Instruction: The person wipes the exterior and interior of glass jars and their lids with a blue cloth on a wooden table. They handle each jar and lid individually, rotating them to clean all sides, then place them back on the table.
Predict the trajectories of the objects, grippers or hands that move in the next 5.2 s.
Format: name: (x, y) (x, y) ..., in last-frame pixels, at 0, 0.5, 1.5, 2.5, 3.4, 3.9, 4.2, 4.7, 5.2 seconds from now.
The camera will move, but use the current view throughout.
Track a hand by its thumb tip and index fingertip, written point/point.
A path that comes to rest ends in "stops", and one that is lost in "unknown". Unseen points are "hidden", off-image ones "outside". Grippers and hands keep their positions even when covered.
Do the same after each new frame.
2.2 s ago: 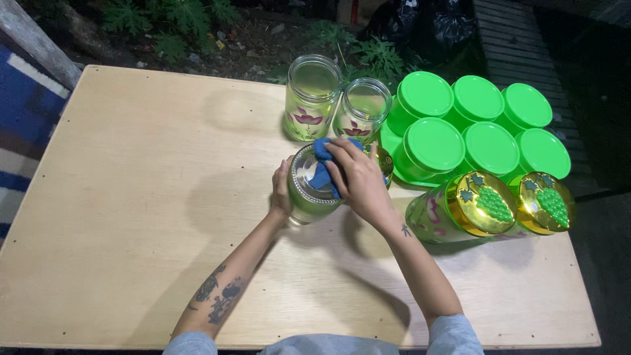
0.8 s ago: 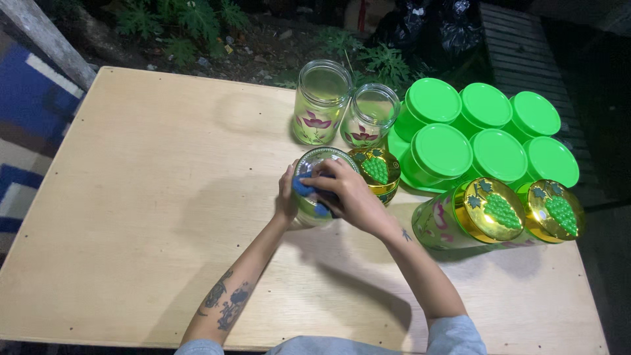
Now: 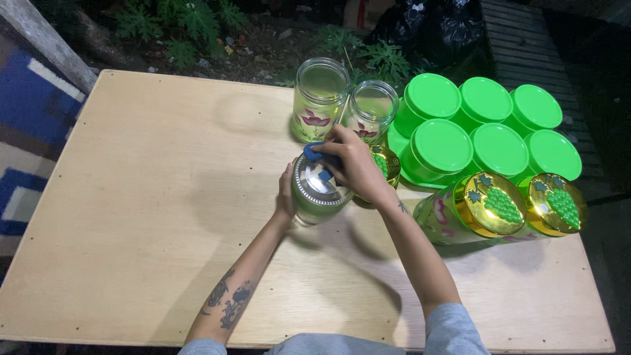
large green-tinted glass jar: (320, 186) (318, 188) (313, 191) (317, 184) (317, 187) (320, 185) (306, 180) (319, 204) (330, 211)
blue cloth: (317, 159) (310, 180) (301, 174) (328, 203) (350, 173) (354, 190) (335, 193) (354, 177) (360, 181)
left hand: (287, 164)/(304, 155) (287, 164)/(307, 157) (290, 166)/(310, 162) (285, 163)/(307, 162) (284, 163)/(305, 164) (337, 214)/(296, 140) (323, 188)/(275, 131) (279, 169)/(307, 147) (284, 196)/(310, 164)
right hand: (325, 168)/(313, 147) (319, 186)/(304, 171) (309, 185)/(295, 167) (326, 212)/(319, 196) (352, 171)/(350, 158) (364, 181)/(359, 165) (330, 200)/(342, 171) (364, 183)/(353, 164) (373, 181)/(348, 176)

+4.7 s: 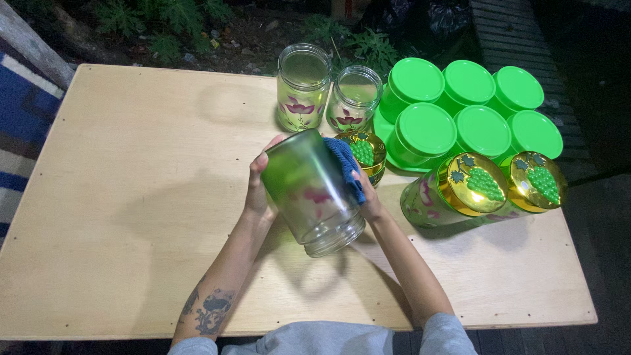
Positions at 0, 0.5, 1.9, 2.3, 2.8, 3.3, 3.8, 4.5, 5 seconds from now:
large green-tinted glass jar: (311, 193) (321, 200) (311, 188) (312, 187) (310, 187) (310, 185) (309, 194) (310, 188) (278, 169)
blue cloth: (345, 166) (351, 170) (322, 205) (306, 202) (324, 204) (291, 191) (299, 147) (345, 177) (365, 213)
left hand: (267, 158)/(295, 136) (273, 184)/(298, 153) (272, 148)/(315, 162) (271, 150)/(314, 161) (273, 149)/(314, 161) (273, 149)/(311, 162) (270, 206)/(293, 151) (302, 215)/(297, 162) (280, 189)/(258, 147)
right hand: (354, 171)/(344, 153) (364, 169)/(339, 165) (313, 216)/(313, 197) (300, 210)/(311, 198) (331, 213)/(317, 194) (286, 198)/(295, 190) (316, 181)/(279, 164) (348, 176)/(344, 154) (373, 220)/(361, 197)

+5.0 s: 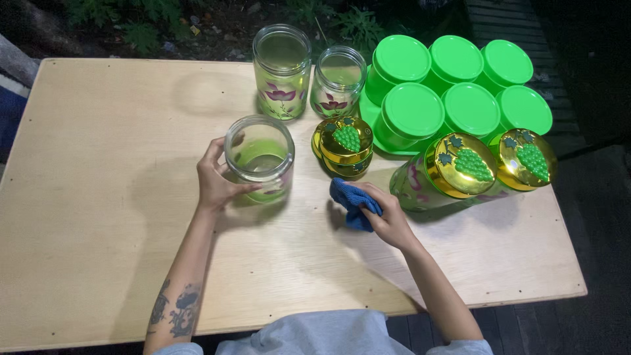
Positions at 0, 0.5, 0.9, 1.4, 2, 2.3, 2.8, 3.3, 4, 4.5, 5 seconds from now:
large green-tinted glass jar: (261, 161) (232, 140) (238, 141) stops
blue cloth: (353, 202) (353, 198) (358, 198) (376, 172) (366, 147) (338, 121) (342, 128) (350, 133) (367, 129) (323, 157) (316, 156)
gold lid with green grapes: (344, 138) (344, 138) (344, 138) (349, 137) (327, 123) (321, 131) (327, 137) (327, 133) (339, 149) (323, 125) (323, 123)
left hand: (265, 181)/(239, 138) (244, 161)/(190, 120) (344, 172)/(310, 126) (329, 132)/(320, 131) (314, 127)/(299, 100) (313, 133)/(315, 115) (299, 130)/(315, 124) (291, 126)/(309, 119) (308, 135)/(328, 140) (289, 133)/(322, 128) (283, 131)/(301, 126)
right hand: (362, 209)/(348, 187) (361, 209)/(349, 193) (351, 214)/(353, 198) (370, 170)/(385, 144) (368, 150)/(375, 129) (332, 143)/(335, 112) (338, 142)/(339, 115) (343, 144)/(343, 129) (360, 135)/(366, 115) (320, 171)/(309, 158) (314, 170)/(312, 152)

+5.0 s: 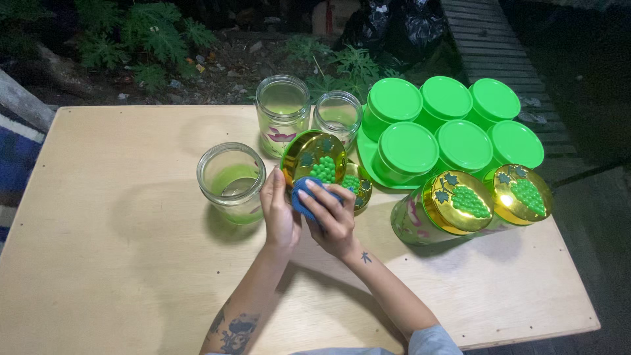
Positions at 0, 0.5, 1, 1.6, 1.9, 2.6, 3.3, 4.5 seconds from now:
blue cloth: (309, 196) (357, 167) (321, 188) (307, 189) (344, 173) (329, 176) (308, 202) (355, 190)
gold lid with green grapes: (314, 163) (318, 178) (295, 161) (319, 172) (316, 180) (288, 166) (315, 178) (322, 191)
left hand: (276, 172)/(294, 167) (279, 166)/(295, 163) (252, 163)/(268, 152) (286, 170)/(303, 172) (276, 171)/(296, 168) (241, 166)/(256, 156) (269, 170)/(288, 169) (304, 193)/(313, 195)
right hand: (308, 209)/(304, 193) (365, 183)/(352, 155) (324, 196)/(314, 181) (302, 204)/(299, 185) (341, 189)/(331, 173) (324, 188)/(321, 181) (297, 219)/(288, 205) (348, 189)/(348, 177)

